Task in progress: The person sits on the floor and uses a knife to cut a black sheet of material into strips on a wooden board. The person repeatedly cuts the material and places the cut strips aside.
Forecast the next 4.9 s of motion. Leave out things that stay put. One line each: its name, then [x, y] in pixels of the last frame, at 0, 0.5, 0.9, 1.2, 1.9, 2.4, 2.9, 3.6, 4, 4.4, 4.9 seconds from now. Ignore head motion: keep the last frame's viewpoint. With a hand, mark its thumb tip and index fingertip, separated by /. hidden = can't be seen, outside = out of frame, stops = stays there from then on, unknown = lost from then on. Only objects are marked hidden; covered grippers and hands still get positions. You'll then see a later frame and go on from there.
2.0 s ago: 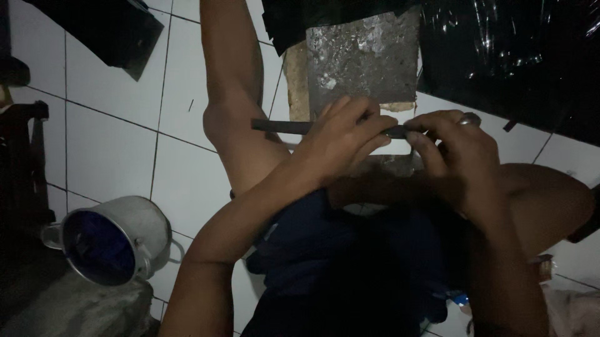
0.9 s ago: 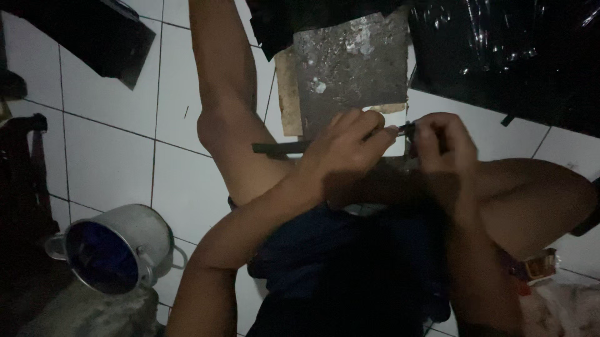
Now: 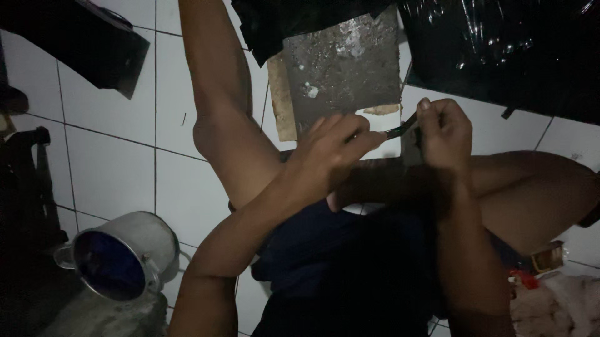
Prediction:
black strip: [392, 134] [395, 135] [399, 136] [401, 133] [429, 116] hidden hidden hidden hidden hidden hidden
black strip: hidden hidden hidden hidden hidden hidden hidden [341, 10] [352, 135] [355, 138] [357, 143]
left hand: [363, 144]/[380, 135] [365, 154]/[384, 138] [363, 152]/[385, 139] [366, 150]/[387, 136] [379, 155]/[405, 130] [379, 143]/[388, 119] [353, 53]/[355, 25] [341, 44]/[354, 20] [331, 158]/[344, 133] [374, 146]/[381, 125] [370, 157]/[381, 142]
right hand: [424, 101]/[420, 116] [432, 97]/[429, 110] [437, 93]/[434, 103] [436, 90]/[434, 101] [492, 88]/[478, 101] outside [546, 64]/[546, 61] [477, 134]/[476, 128] [419, 135]/[419, 114] [403, 143]/[398, 128] [414, 158]/[400, 136]

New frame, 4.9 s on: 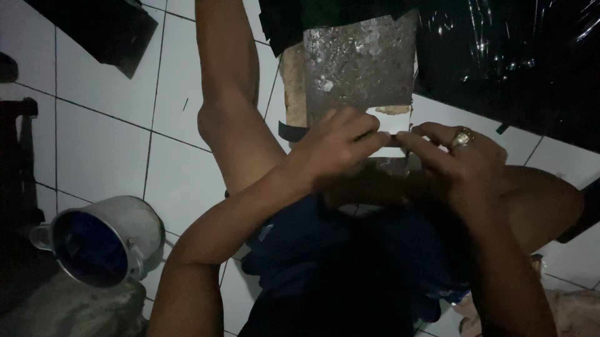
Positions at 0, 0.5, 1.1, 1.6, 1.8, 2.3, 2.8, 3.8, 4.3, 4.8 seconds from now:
black strip: [361, 139] [366, 146] [393, 141] [397, 144] [397, 146] [398, 143] [417, 129] [353, 143] [318, 141] [308, 139]
small knife: hidden hidden hidden hidden hidden hidden hidden [453, 164] [438, 144] hidden
left hand: [373, 152]/[385, 137] [386, 158]/[397, 137] [367, 153]/[385, 140] [370, 162]/[389, 142] [372, 162]/[391, 143] [377, 161]/[395, 143] [377, 162]/[410, 138] [338, 153]/[364, 121] [376, 157]/[384, 133] [370, 158]/[383, 149]
right hand: [414, 156]/[403, 134] [420, 124]/[414, 131] [423, 112]/[416, 126] [425, 105]/[421, 117] [427, 104]/[423, 116] [424, 102]/[422, 113] [444, 106]/[439, 112] [412, 161]/[415, 145] [400, 148]/[401, 135] [414, 159]/[404, 147]

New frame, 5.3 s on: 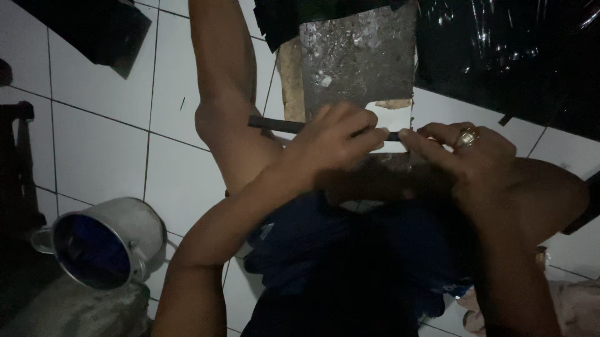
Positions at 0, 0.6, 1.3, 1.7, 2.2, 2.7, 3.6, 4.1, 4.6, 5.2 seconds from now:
black strip: [307, 128] [336, 148] [392, 132] [395, 131] [397, 134] [405, 125] hidden hidden hidden hidden
left hand: [367, 149]/[383, 135] [370, 153]/[389, 134] [363, 155]/[384, 133] [367, 152]/[386, 132] [367, 146]/[389, 133] [373, 145]/[398, 130] [390, 142]/[403, 118] [358, 60]/[370, 28] outside [344, 156]/[351, 138]
right hand: [422, 155]/[408, 134] [415, 115]/[411, 127] [419, 105]/[416, 120] [422, 96]/[419, 110] [430, 95]/[426, 104] [431, 96]/[426, 103] outside [534, 82]/[539, 74] [504, 126]/[503, 122] [408, 140]/[408, 118]

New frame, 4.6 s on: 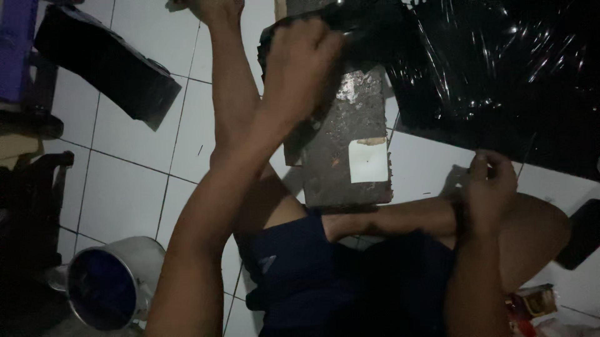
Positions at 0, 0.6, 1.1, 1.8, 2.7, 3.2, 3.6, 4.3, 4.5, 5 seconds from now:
black strip: hidden [345, 161] [340, 165] [343, 171] [358, 171] [377, 170] [379, 169] [385, 168] [389, 165] [414, 155]
left hand: [329, 57]/[336, 43] [333, 180]/[338, 164] [362, 173]/[367, 158] [361, 177]/[365, 173] [368, 179]/[377, 166] [351, 181]/[366, 168] [352, 175]/[368, 167] [357, 179]/[373, 166] [359, 179]/[378, 165] [378, 177]/[391, 160]
right hand: [480, 157]/[480, 154] [387, 165]/[386, 147] [382, 171]/[381, 155] [396, 177]/[382, 167] [394, 152]/[392, 162] [404, 146]/[400, 159] [407, 141]/[404, 153] [414, 138]/[410, 148] [416, 137]/[410, 145] [457, 139]/[451, 151]

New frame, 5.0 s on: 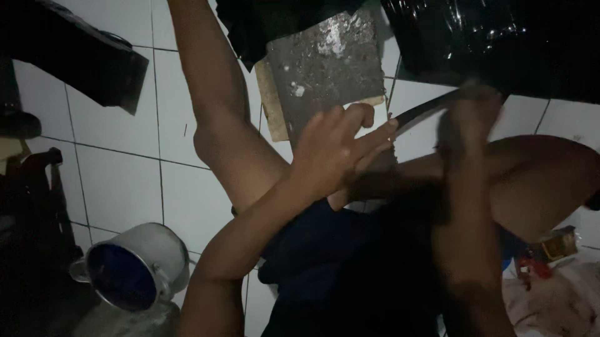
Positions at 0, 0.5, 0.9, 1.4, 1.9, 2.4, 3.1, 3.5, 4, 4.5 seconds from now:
black strip: [422, 111] [391, 143] [339, 141] [300, 142] [294, 140] [308, 157] [339, 151] [379, 136] [385, 136] [389, 133]
small knife: hidden hidden [439, 142] [425, 130] hidden hidden hidden hidden hidden hidden
left hand: [380, 146]/[394, 124] [376, 125]/[403, 110] [317, 155]/[341, 122] [363, 152]/[368, 129] [359, 161]/[367, 142] [365, 155]/[375, 135] [349, 161]/[365, 140] [350, 157]/[366, 139] [354, 158]/[369, 142] [355, 156]/[372, 140]
right hand: [473, 84]/[466, 99] [413, 191]/[430, 176] [397, 145]/[397, 133] [385, 142]/[384, 128] [401, 147]/[386, 136] [410, 122]/[406, 127] [402, 106]/[402, 122] [406, 97]/[406, 112] [412, 89]/[412, 102] [411, 85]/[412, 95]

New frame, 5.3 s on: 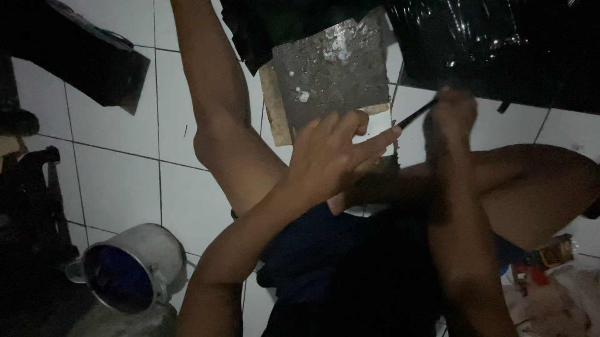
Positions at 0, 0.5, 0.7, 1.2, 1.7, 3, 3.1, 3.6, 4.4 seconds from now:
black strip: hidden hidden hidden hidden hidden [344, 146] [344, 145] [355, 149] [382, 145]
left hand: [372, 150]/[400, 131] [375, 148]/[392, 122] [373, 150]/[386, 131] outside outside [363, 155]/[373, 138] [365, 169]/[371, 142] [374, 164]/[382, 137] [364, 173]/[376, 148]
right hand: [448, 87]/[439, 93] outside outside [547, 62]/[552, 48] [502, 116]/[501, 109] [399, 152]/[386, 137] [405, 160]/[388, 138] [416, 129]/[413, 131] [410, 122]/[408, 133]

